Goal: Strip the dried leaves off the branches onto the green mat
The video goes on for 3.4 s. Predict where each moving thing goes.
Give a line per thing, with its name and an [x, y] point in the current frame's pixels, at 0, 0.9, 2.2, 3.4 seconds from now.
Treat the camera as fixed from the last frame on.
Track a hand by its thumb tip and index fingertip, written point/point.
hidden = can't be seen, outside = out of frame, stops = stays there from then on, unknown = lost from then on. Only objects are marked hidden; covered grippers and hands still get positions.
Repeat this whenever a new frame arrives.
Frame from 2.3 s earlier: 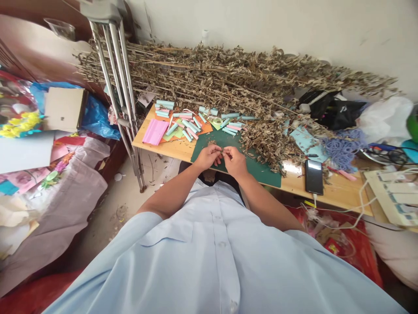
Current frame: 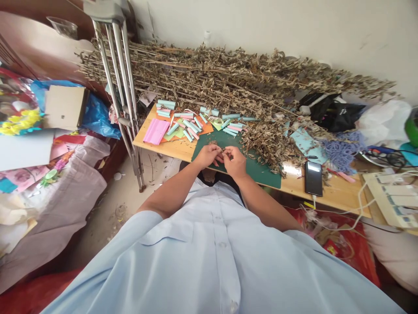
small wad of dried leaves: [221, 154] [221, 151] [215, 151] [213, 150]
left hand: [223, 151]/[222, 153] [217, 148]/[218, 148] [217, 148]/[215, 148] [214, 148]/[213, 148]
right hand: [224, 154]/[225, 148] [228, 151]/[225, 150] [221, 154]/[219, 154] [220, 155]/[218, 156]

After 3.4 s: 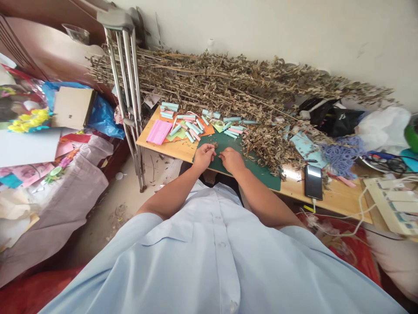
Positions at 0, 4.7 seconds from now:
left hand: [215, 149]/[214, 149] [216, 135]/[232, 129]
right hand: [220, 156]/[219, 157] [204, 146]/[206, 124]

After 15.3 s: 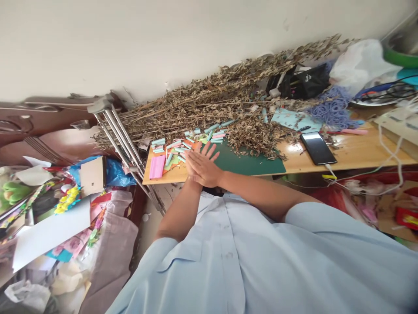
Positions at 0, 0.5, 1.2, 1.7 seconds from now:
small wad of dried leaves: hidden hidden [205, 166] [199, 157]

